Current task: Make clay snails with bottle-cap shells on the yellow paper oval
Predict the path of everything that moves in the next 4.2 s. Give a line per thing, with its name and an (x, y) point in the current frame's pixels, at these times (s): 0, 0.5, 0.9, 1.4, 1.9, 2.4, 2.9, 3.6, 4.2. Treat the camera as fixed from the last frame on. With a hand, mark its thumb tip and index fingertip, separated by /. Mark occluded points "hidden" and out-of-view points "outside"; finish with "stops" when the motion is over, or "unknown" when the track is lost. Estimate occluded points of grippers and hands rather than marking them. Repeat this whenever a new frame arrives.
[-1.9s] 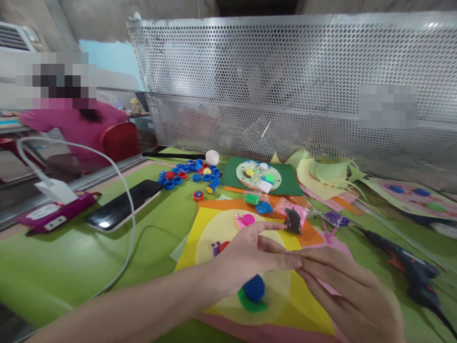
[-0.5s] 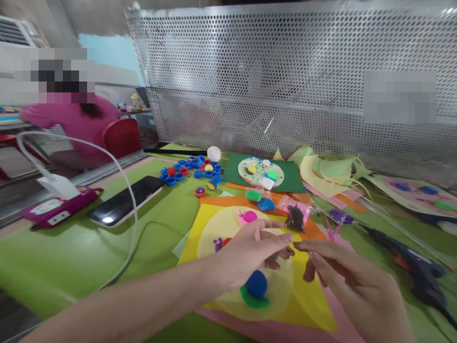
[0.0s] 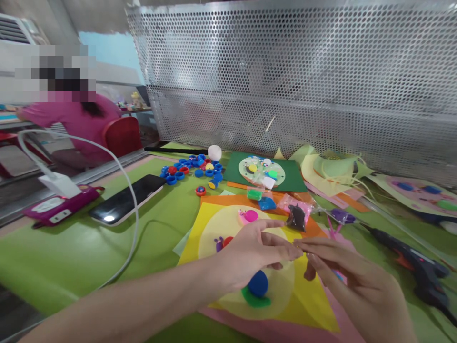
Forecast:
left hand: (306, 250)/(285, 225) (307, 251)/(288, 228) (310, 252)/(292, 229) (311, 253)/(290, 229) (312, 250)/(290, 229) (312, 256)/(288, 228) (297, 231)/(284, 220) (307, 256)/(291, 225) (310, 259)/(292, 227)
right hand: (310, 259)/(299, 253) (313, 254)/(309, 253) (313, 251)/(309, 253) (313, 263)/(305, 259) (316, 261)/(310, 256) (317, 269)/(306, 261) (318, 244)/(309, 248) (308, 261)/(300, 254) (313, 256)/(313, 258)

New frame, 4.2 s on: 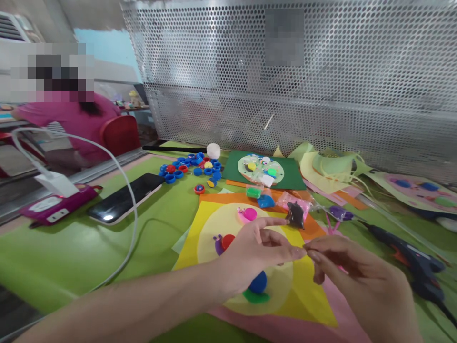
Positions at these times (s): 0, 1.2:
left hand: (307, 255)/(291, 225) (272, 220)/(268, 200)
right hand: (311, 253)/(311, 254) (302, 247)/(303, 256)

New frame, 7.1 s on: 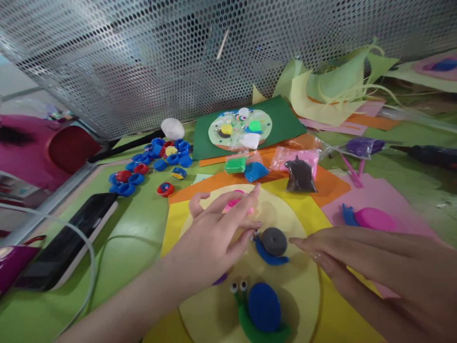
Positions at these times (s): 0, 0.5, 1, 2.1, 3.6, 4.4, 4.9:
left hand: (246, 229)/(260, 191) (232, 234)/(262, 194) (233, 236)/(259, 194) (227, 272)/(263, 255) (213, 229)/(217, 233) (229, 251)/(227, 261) (222, 315)/(224, 328)
right hand: (326, 263)/(303, 254) (327, 261)/(303, 252) (326, 262)/(302, 253) (326, 185)/(318, 170) (285, 153)/(288, 142) (255, 262)/(223, 230) (252, 281)/(268, 299)

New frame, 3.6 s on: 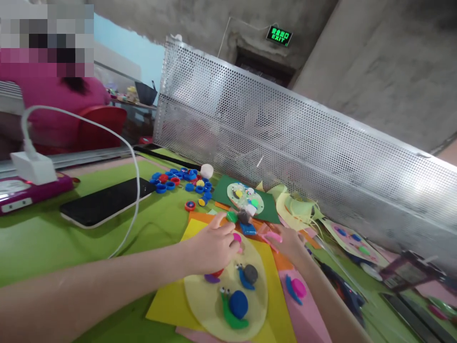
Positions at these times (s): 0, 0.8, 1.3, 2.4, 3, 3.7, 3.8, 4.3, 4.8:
bag of pink clay: (272, 235) (262, 264) (261, 249) (274, 260) (273, 262) (273, 259) (274, 259) (272, 260) (277, 245)
left hand: (231, 244)/(227, 249) (248, 252)/(241, 259) (258, 257)/(248, 273) (257, 262)/(251, 205) (251, 259)/(236, 198) (254, 253)/(233, 197) (254, 256)/(234, 200) (252, 260)/(236, 204) (246, 230)/(242, 212)
right hand: (270, 228)/(273, 223) (253, 267)/(258, 237) (260, 262)/(265, 269) (261, 259)/(260, 247) (262, 255)/(261, 241) (269, 247)/(269, 238) (266, 249)/(268, 238) (263, 252)/(266, 239) (273, 239)/(271, 233)

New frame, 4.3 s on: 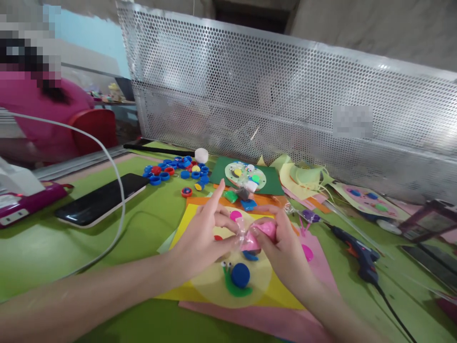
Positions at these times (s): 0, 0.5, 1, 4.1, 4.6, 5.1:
bag of pink clay: (258, 233) (265, 217) (256, 224) (282, 218) (282, 212) (282, 212)
left hand: (243, 236)/(223, 183) (234, 207)/(231, 190) (241, 227)/(234, 228) unknown
right hand: (255, 226)/(258, 213) (265, 212)/(265, 206) (256, 222)/(255, 222) (271, 202)/(269, 210) (272, 208)/(271, 202) (254, 251)/(238, 239)

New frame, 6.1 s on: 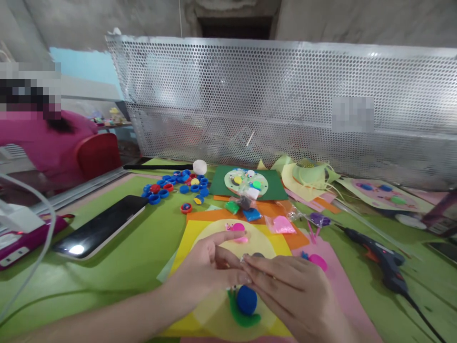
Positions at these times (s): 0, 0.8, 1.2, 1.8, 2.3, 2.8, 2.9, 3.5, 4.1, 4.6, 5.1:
left hand: (253, 276)/(243, 235) (244, 248)/(241, 231) (243, 246)/(243, 232) (241, 249)/(235, 221) (242, 245)/(233, 218) (249, 257)/(243, 230) (250, 256)/(244, 231) (260, 273)/(250, 240) (251, 257)/(247, 236) (253, 261)/(246, 238) (257, 277)/(245, 240)
right hand: (260, 278)/(242, 274) (280, 231)/(287, 238) (281, 243)/(289, 256) (286, 246)/(285, 256) (280, 243)/(287, 260) (265, 256)/(258, 244) (262, 264)/(254, 248) (255, 289)/(251, 278) (263, 275)/(254, 272) (263, 278)/(256, 277) (268, 279)/(255, 280)

